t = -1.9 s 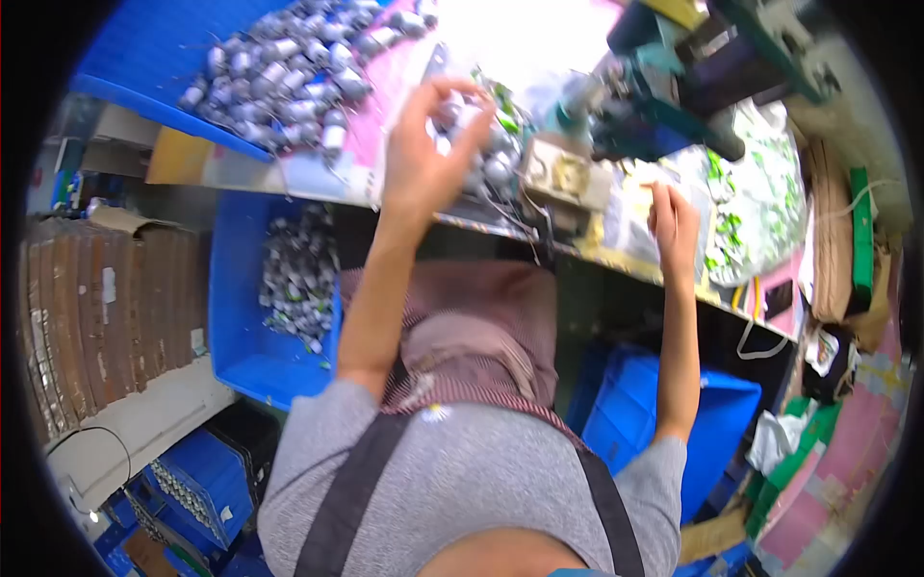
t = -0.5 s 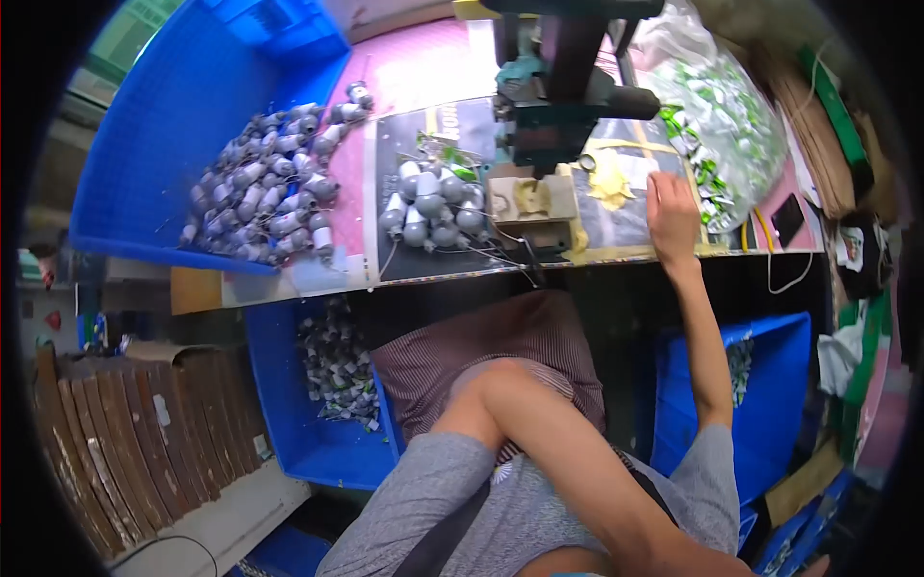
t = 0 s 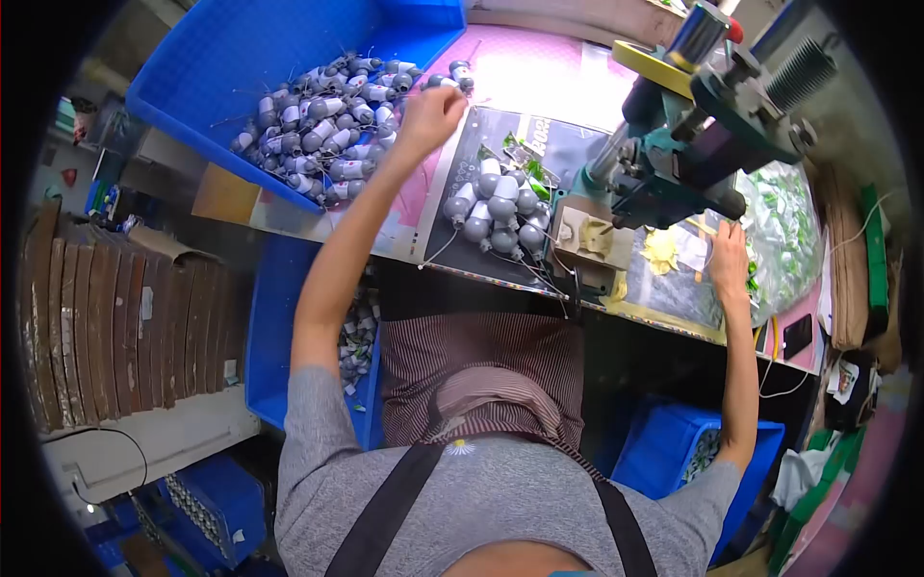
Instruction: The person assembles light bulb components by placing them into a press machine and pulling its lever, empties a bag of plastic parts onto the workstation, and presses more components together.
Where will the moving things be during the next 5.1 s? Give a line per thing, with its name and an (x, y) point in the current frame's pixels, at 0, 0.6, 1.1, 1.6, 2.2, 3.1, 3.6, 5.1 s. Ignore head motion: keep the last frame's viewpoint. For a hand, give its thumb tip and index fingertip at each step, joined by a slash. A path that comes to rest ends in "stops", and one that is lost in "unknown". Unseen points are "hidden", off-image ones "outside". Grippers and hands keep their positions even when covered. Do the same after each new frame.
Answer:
thin wooden stick: hidden (708, 290) (669, 281) (608, 268) (687, 222) (629, 225) hidden hidden
grey bulb with wires: hidden (381, 55) (544, 252) (532, 265) (542, 264) (553, 249) (559, 241) (557, 242)
small green and white plastic part: hidden (737, 266) (632, 246) (594, 230) (595, 233) (595, 233) (595, 233) (595, 242)
left hand: (466, 108)/(466, 104) (397, 34)/(391, 36) (565, 222)/(562, 215) (561, 226)/(560, 228) (575, 240)/(574, 236) (589, 283)/(590, 278) (585, 235)/(579, 230) (575, 229)/(570, 224)
right hand: (720, 239)/(723, 229) (713, 267)/(727, 262) (630, 256)/(638, 243) (592, 248)/(597, 244) (675, 208)/(668, 223) (617, 220)/(610, 228) (703, 176)/(690, 192) (716, 210)/(718, 206)

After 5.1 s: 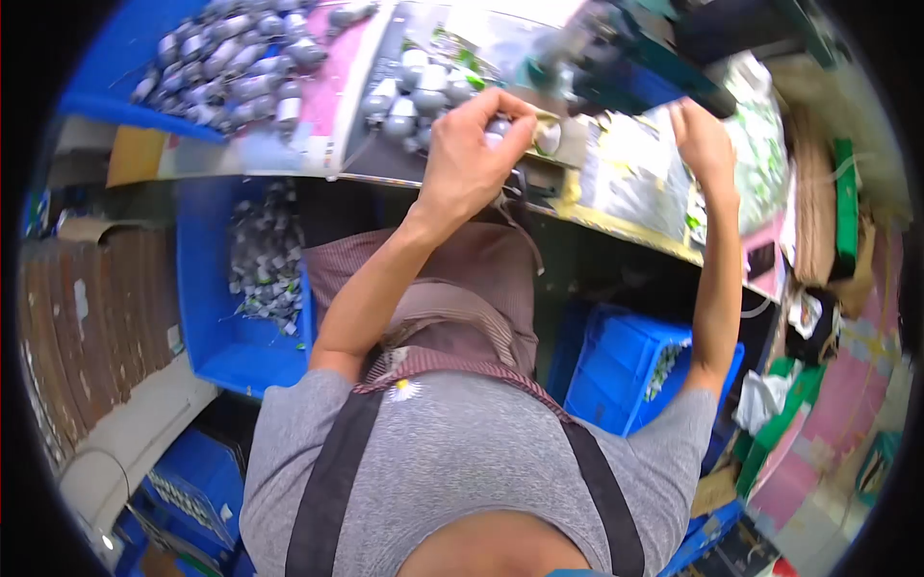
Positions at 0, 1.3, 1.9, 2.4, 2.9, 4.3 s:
thin wooden stick: hidden hidden (651, 124) (613, 123) (595, 121) hidden
grey bulb with wires: hidden (356, 32) (468, 127) (469, 164) (500, 137) (516, 129)
left hand: (520, 117)/(513, 112) (406, 20)/(362, 8) (473, 101)/(472, 102) (502, 124)/(496, 125) (530, 131)/(523, 125) (534, 126)/(524, 118)
right hand: (685, 116)/(687, 113) (585, 141)/(582, 131) (626, 105)/(624, 124) (586, 108)/(572, 123) (583, 106)/(565, 123) (801, 97)/(783, 85)

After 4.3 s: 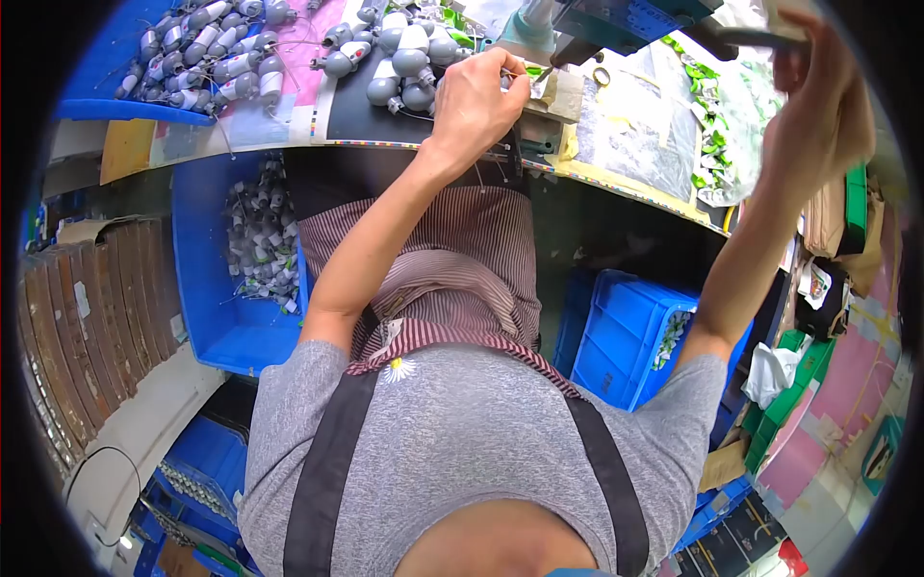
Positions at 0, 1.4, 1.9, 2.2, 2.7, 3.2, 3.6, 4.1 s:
thin wooden stick: hidden (428, 65) (432, 78) (406, 137) (238, 296) (304, 239) (346, 170) (375, 166)
bunch of grey bulbs with green tags: (406, 63) (405, 49) (408, 63) (394, 123) (271, 256) (263, 246) hidden hidden
left hand: (523, 77)/(513, 71) outside/(407, 17) (359, 31)/(399, 34) (328, 119)/(365, 104) (237, 290)/(243, 256) (246, 269)/(271, 258) (266, 109)/(219, 102) (226, 18)/(190, 29)
right hand: (803, 33)/(784, 23) (401, 36)/outside (404, 39)/(448, 1) (370, 102)/(387, 57) (221, 293)/(208, 251) (263, 198)/(261, 183) (311, 129)/(314, 127) (349, 111)/(348, 119)

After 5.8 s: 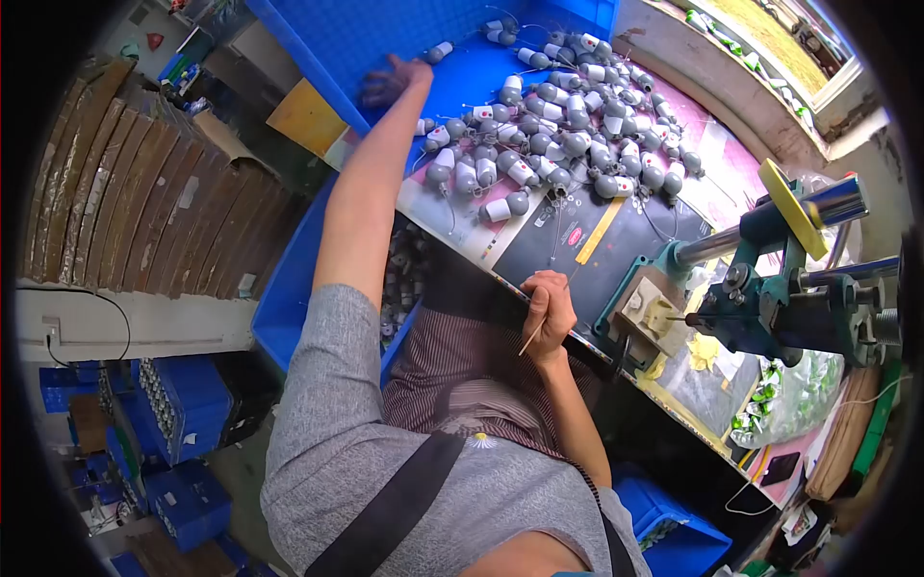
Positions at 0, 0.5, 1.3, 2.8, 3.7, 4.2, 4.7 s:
thin wooden stick: (533, 336) (530, 335) (539, 402) (745, 426) (726, 426) (667, 359) (739, 363)
heap of grey bulbs: (566, 123) (567, 122) (597, 169) (577, 224) stops
grey bulb with wires: hidden hidden hidden hidden (554, 212) (570, 286) (568, 317)
small green and white plastic part: hidden hidden hidden hidden (723, 405) (663, 318) (663, 317)
left hand: (426, 54)/(403, 51) (511, 74)/(514, 62) (566, 147)/(548, 117) outside (551, 220)/(554, 213) (583, 273)/(592, 253) (603, 300)/(603, 293)
right hand: (539, 286)/(532, 285) (535, 283)/(529, 286) (548, 348)/(546, 343) (741, 408)/(751, 415) (731, 400)/(734, 396) (648, 324)/(661, 331) (738, 335)/(728, 336)

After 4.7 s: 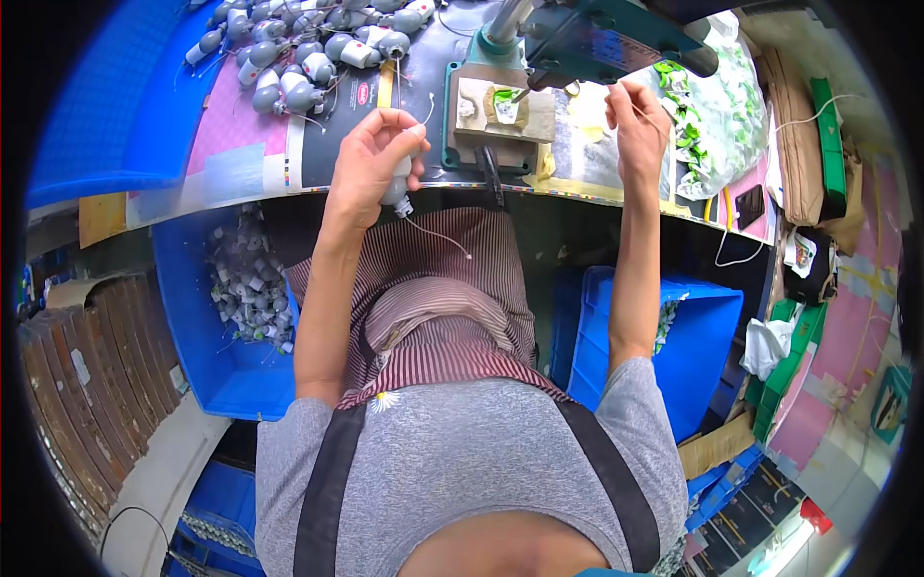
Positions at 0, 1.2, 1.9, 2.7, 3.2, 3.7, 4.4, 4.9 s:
thin wooden stick: (638, 111) (550, 93) (615, 125) (731, 212) (686, 199) hidden hidden hidden
metal press lever with red knob: hidden hidden hidden (702, 246) (658, 218) (706, 3) outside outside
clear bag of green and white parts: (725, 115) (725, 115) (725, 115) (725, 115) (725, 115) (725, 115) (747, 118) (750, 114)
grey bulb with wires: (397, 173) hidden (459, 119) (476, 117) (478, 117) (477, 114) (423, 118) (423, 118)
left hand: (421, 130)/(419, 124) (505, 176)/(509, 159) (491, 108)/(484, 108) (497, 107)/(485, 102) (498, 110)/(487, 104) (497, 111)/(486, 104) (410, 35)/(402, 22) (628, 170)/(631, 159)
right hand: (618, 82)/(606, 89) (535, 81)/(524, 95) outside (655, 157)/(686, 144) (629, 161)/(642, 145) outside (689, 111)/(721, 108) (746, 111)/(744, 108)

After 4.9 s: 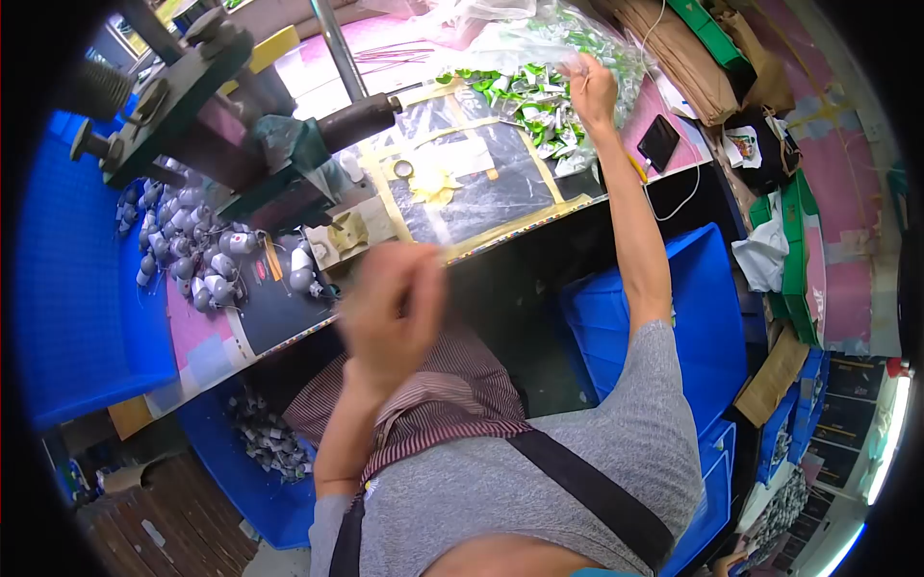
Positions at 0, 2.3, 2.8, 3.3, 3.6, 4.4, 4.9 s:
thin wooden stick: hidden hidden (579, 134) hidden hidden hidden (579, 215)
clear bag of green and white parts: (570, 65) hidden (559, 57) (572, 50) (578, 52) (561, 85) (561, 85)

